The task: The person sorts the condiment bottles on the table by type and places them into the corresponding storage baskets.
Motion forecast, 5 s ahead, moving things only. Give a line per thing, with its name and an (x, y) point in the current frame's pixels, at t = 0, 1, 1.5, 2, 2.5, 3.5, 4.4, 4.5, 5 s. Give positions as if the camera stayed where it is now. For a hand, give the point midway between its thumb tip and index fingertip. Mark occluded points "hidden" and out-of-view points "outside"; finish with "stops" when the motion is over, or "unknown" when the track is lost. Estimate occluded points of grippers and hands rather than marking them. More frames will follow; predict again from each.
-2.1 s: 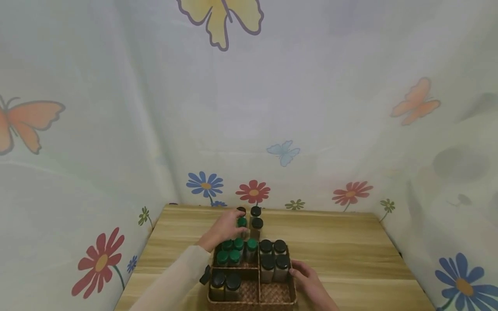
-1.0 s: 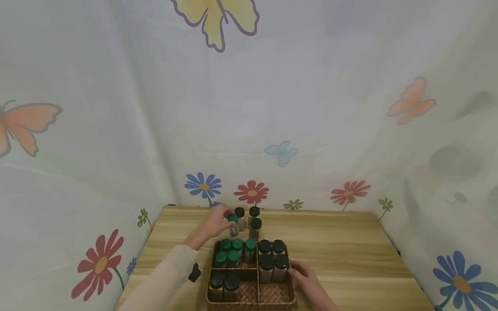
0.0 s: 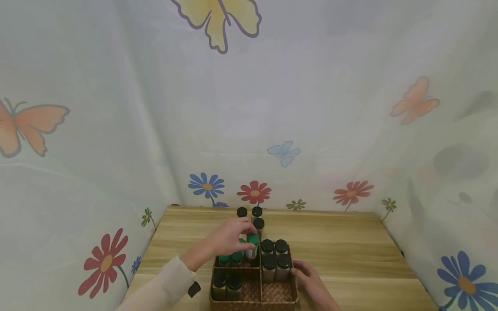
small green-capped spice bottle: (252, 245) (253, 259) stops
black-capped jar of pale spice: (242, 214) (242, 214) (242, 214) (242, 214) (242, 214) (242, 218) (242, 227) (242, 227) (238, 216)
left hand: (251, 240) (251, 254) (251, 254) (250, 231) (246, 213) (242, 213) (240, 223) (240, 223) (237, 211)

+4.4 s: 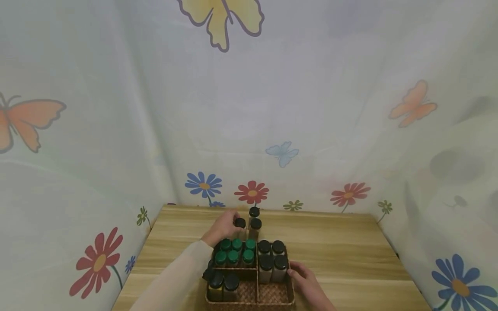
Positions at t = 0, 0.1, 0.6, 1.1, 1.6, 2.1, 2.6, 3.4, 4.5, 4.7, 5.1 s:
black-capped jar of pale spice: (240, 228) (240, 228) (237, 217) (245, 221) (262, 244) (270, 270) (271, 284) (266, 289) stops
left hand: (237, 223) (237, 223) (235, 211) (243, 214) (259, 238) (268, 263) (269, 277) (264, 283) (263, 276) (264, 262) (259, 236)

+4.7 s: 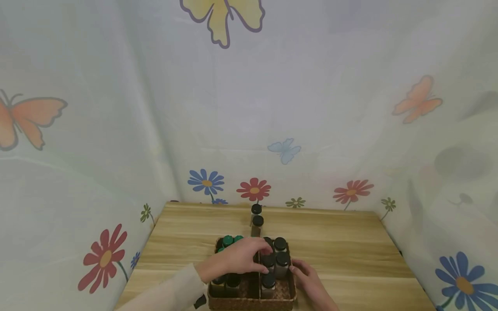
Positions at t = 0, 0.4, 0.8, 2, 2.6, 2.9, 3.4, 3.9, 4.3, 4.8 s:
black-capped jar of brown spice: (258, 226) (258, 226) (257, 226) (257, 228) (257, 229) (256, 227) (255, 216) (259, 231) (257, 250) (255, 265)
left hand: (265, 259) (260, 233) (256, 222) (255, 222) (255, 224) (254, 221) (253, 209) (258, 224) (256, 241) (254, 256)

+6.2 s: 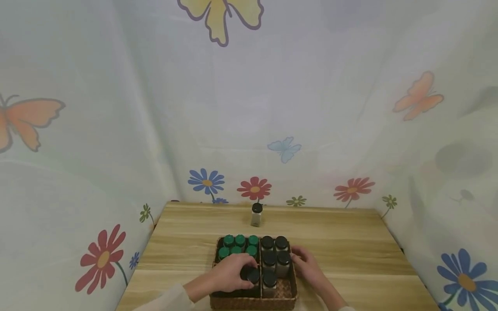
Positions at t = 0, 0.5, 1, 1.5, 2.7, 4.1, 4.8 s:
black-capped jar of whitish spice: (256, 214) (256, 214) (256, 214) (256, 214) (257, 213) (260, 220) (259, 224)
left hand: (252, 273) (252, 274) (252, 275) (261, 252) (256, 205) (259, 213) (258, 218)

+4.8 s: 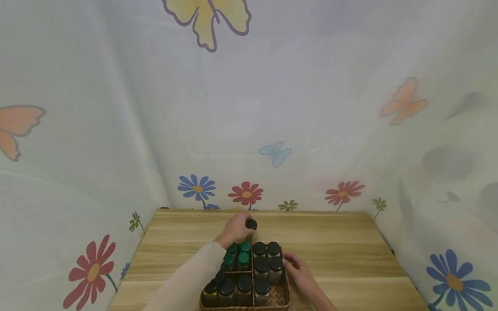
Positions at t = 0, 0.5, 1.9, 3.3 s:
black-capped jar of whitish spice: (251, 230) (248, 218) (282, 268) (278, 289)
left hand: (249, 223) (247, 210) (281, 258) (275, 282)

